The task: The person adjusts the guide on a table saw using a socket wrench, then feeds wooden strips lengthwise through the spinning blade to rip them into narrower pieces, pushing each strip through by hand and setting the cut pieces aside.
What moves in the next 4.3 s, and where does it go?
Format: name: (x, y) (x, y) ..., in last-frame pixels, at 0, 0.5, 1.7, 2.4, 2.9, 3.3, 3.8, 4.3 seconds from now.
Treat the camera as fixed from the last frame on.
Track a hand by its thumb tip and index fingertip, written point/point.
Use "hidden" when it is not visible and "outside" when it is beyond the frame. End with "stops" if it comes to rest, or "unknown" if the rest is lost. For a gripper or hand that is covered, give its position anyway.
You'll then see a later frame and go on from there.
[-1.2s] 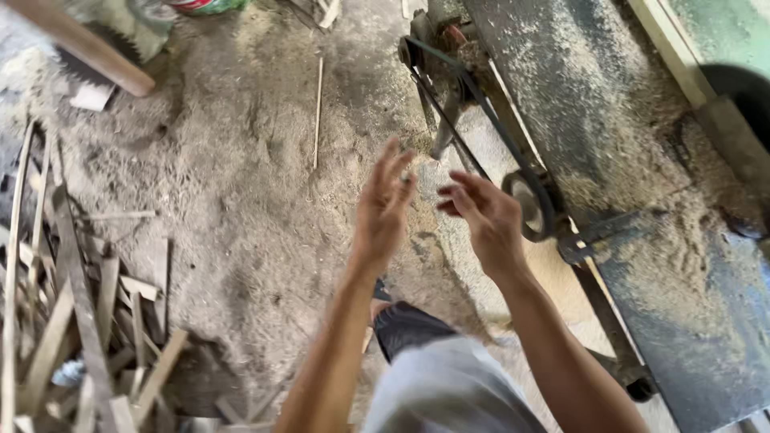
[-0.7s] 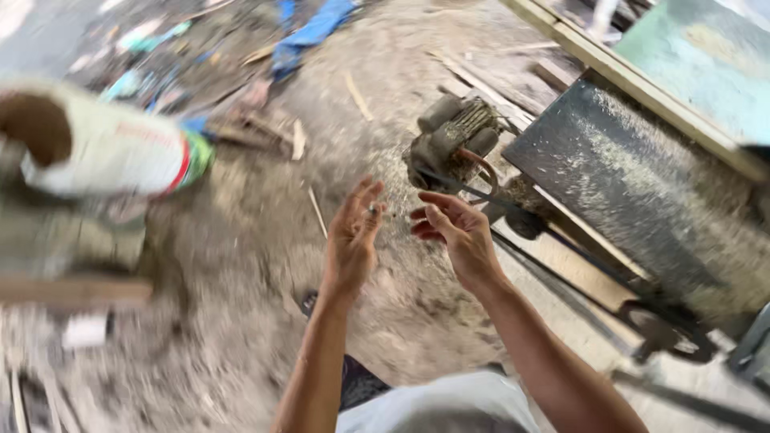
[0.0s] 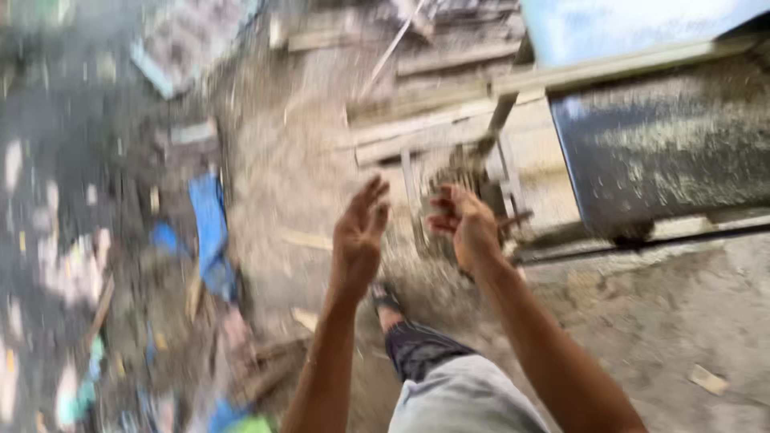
thick wooden strip: (541, 83) (541, 83) (551, 123) (537, 132) (520, 138) (492, 150) (472, 184) (470, 213)
thin wooden strip: (541, 72) (541, 72) (548, 112) (533, 122) (516, 127) (491, 138) (582, 109) (608, 53)
left hand: (383, 194)/(378, 167) (392, 102)/(405, 79) (427, 133)/(421, 145) (399, 146)/(396, 157) (375, 158)/(372, 168) (348, 164)/(345, 176) (432, 134)/(436, 143) (365, 165)/(373, 182)
right hand: (461, 183)/(442, 181) (449, 132)/(439, 132) (417, 116)/(410, 127) (391, 136)/(387, 148) (365, 154)/(362, 159) (340, 171)/(331, 181) (309, 215)/(312, 218) (302, 254)/(301, 256)

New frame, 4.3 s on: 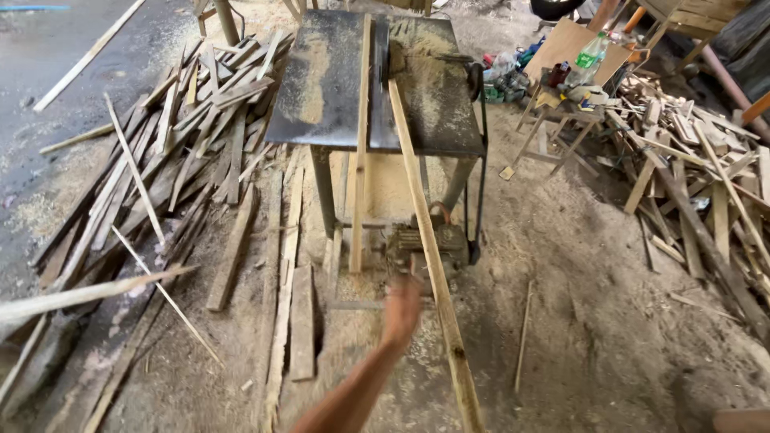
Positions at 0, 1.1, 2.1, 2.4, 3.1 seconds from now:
thick wooden strip: (428, 241) (476, 157) (509, 27) (492, 24) outside
left hand: (412, 281)/(420, 285) (496, 202)/(474, 178) (499, 42)/(507, 42) (484, 18)/(488, 20) outside
right hand: (461, 405)/(457, 414) (491, 251)/(483, 253) (562, 31)/(554, 24) (540, 24)/(531, 20) outside

